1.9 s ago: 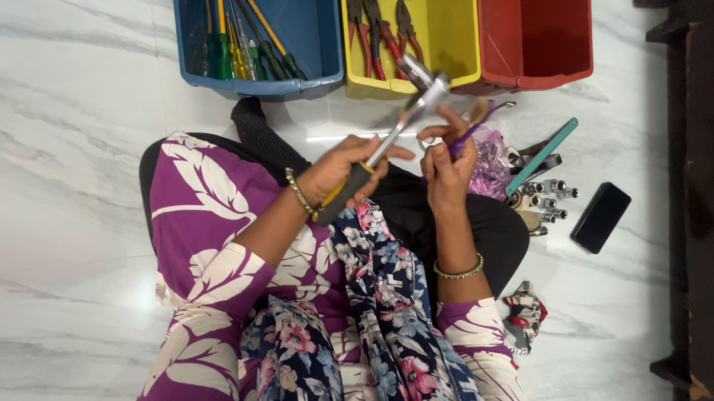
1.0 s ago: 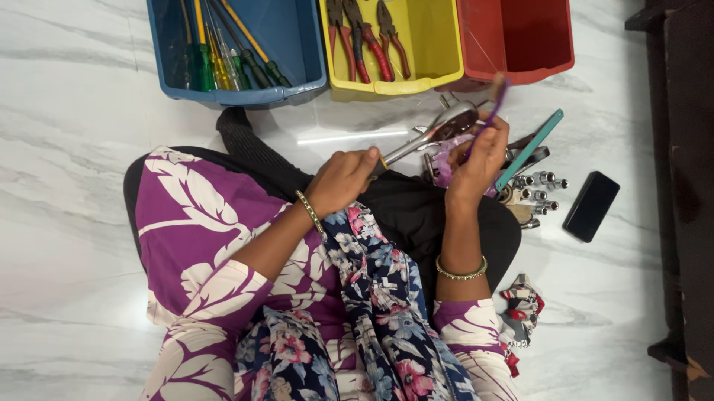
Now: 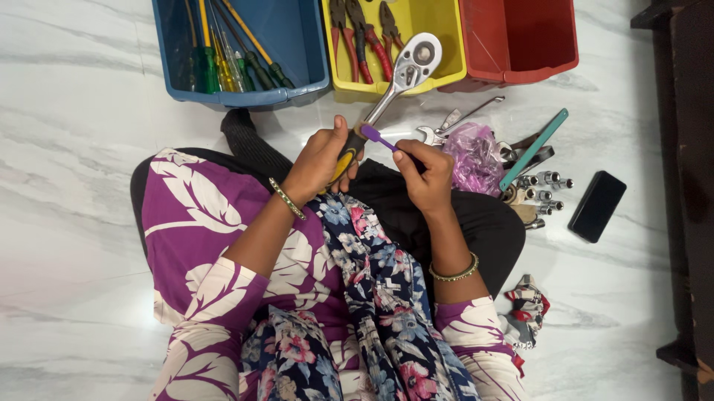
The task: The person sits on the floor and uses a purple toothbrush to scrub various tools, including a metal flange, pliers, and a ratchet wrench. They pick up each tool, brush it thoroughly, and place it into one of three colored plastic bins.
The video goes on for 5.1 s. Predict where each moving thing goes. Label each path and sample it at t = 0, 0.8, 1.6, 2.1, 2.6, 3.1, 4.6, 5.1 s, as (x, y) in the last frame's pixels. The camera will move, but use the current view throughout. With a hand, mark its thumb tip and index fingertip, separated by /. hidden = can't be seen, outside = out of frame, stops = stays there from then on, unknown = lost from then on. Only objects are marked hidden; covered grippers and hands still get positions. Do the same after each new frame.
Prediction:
ratchet wrench with black and yellow handle: (376, 113) (381, 131) (388, 130) (385, 131) (362, 112) (368, 121) (382, 138) (388, 161)
purple toothbrush: (395, 149) (418, 141) (450, 130) (446, 131) (392, 153) (404, 152) (430, 130) (482, 135)
left hand: (338, 115)/(356, 162) (368, 140)/(360, 172) (370, 145)/(355, 175) (365, 142)/(357, 179) (328, 114)/(350, 173) (350, 166)/(350, 184) (364, 195)/(346, 199) (347, 211)/(342, 219)
right hand: (398, 151)/(399, 145) (423, 143)/(428, 139) (456, 135)/(462, 130) (446, 136)/(451, 130) (396, 156)/(397, 148) (408, 154)/(411, 149) (426, 142)/(419, 148) (485, 141)/(472, 139)

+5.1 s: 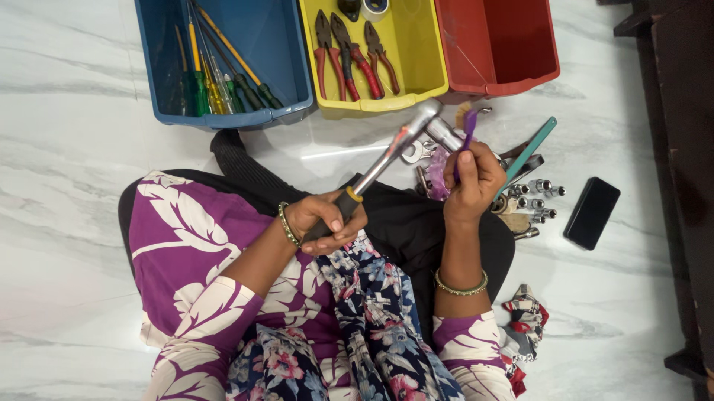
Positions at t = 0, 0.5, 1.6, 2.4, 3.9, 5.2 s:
ratchet wrench with black and yellow handle: (373, 174) (365, 167) (366, 145) (327, 141) (338, 126) (325, 128)
purple toothbrush: (464, 145) (422, 147) (376, 175) (414, 196) (376, 159) (425, 144)
left hand: (334, 223)/(330, 232) (332, 217)/(331, 231) (362, 181)/(362, 195) (348, 168)/(357, 145) (303, 130)/(286, 123) (291, 130)/(267, 120)
right hand: (467, 151)/(455, 149) (424, 150)/(410, 158) (351, 195)/(369, 168) (365, 199)/(369, 183) (374, 164)/(378, 156) (417, 153)/(408, 154)

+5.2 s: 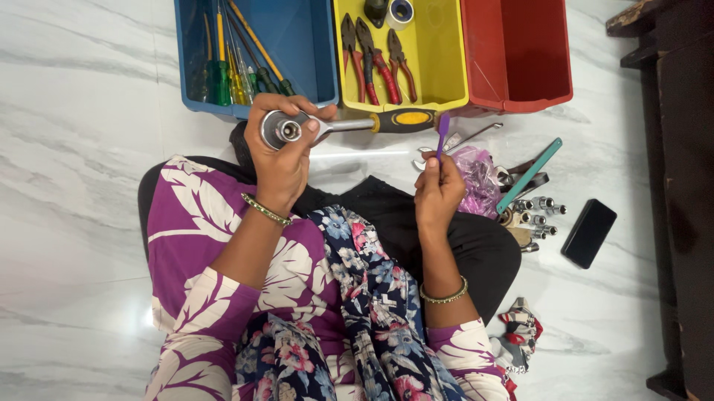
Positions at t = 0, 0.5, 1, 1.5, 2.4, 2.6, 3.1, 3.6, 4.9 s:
ratchet wrench with black and yellow handle: (350, 125) (355, 126) (354, 125) (355, 128) (353, 139) (340, 139) (332, 135) (316, 128) (329, 143)
purple toothbrush: (440, 150) (397, 162) (448, 147) (395, 162) (449, 168) (438, 164) (380, 170) (404, 159) (377, 171)
left hand: (317, 124)/(295, 111) (319, 122)/(296, 108) (320, 124)/(296, 104) (328, 131)/(309, 113) (292, 115)/(312, 105) (291, 109)/(299, 110) (279, 110)/(288, 109) (273, 105)/(275, 108) (319, 151)/(304, 125)
right hand: (431, 158)/(421, 158) (393, 168)/(390, 160) (439, 157)/(426, 156) (392, 170)/(385, 166) (427, 168)/(432, 144) (410, 163)/(424, 139) (378, 176)/(377, 182) (398, 167)/(390, 176) (378, 177)/(364, 186)

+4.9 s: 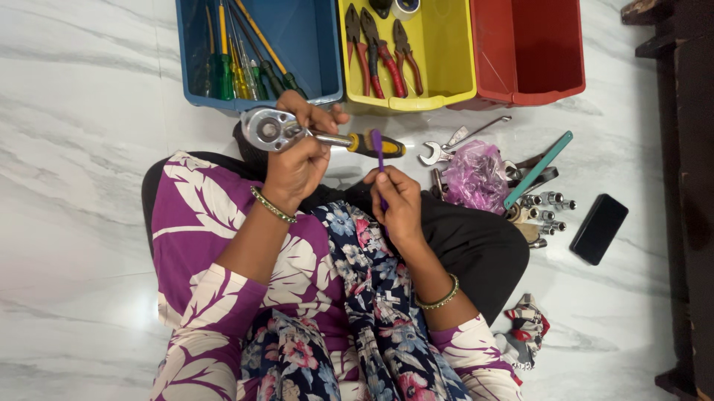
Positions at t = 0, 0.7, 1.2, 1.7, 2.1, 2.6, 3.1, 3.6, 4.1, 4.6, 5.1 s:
ratchet wrench with black and yellow handle: (332, 139) (350, 146) (414, 140) (571, 35) (516, 21) (493, 23) (481, 22) (475, 20) (475, 20) hidden hidden
purple toothbrush: (380, 167) (401, 169) (425, 198) (575, 69) (517, 41) (488, 51) (459, 74) (492, 63) (549, 45) (564, 181) (574, 228)
teal hacksaw blade: (539, 169) (539, 169) (539, 169) (539, 169) (539, 169) (539, 169) (539, 169) (539, 169) (539, 169) (539, 169) (518, 204)
left hand: (321, 147)/(305, 120) (336, 144)/(318, 120) (417, 167)/(416, 123) (546, 97)/(532, 69) (528, 74)/(492, 58) (527, 87)/(475, 72) (525, 89)/(504, 110) (523, 88)/(504, 108) (545, 64)/(514, 43) (567, 208)/(545, 188) (530, 230)/(523, 218)
right hand: (381, 173)/(367, 182) (371, 175)/(402, 159) (402, 183)/(420, 169) (523, 76)/(525, 75) (488, 57)/(500, 69) (467, 70)/(476, 78) (460, 93)/(464, 89) (458, 101)/(457, 99) (526, 47)/(523, 49) (547, 189)/(548, 176) (555, 230)/(552, 227)

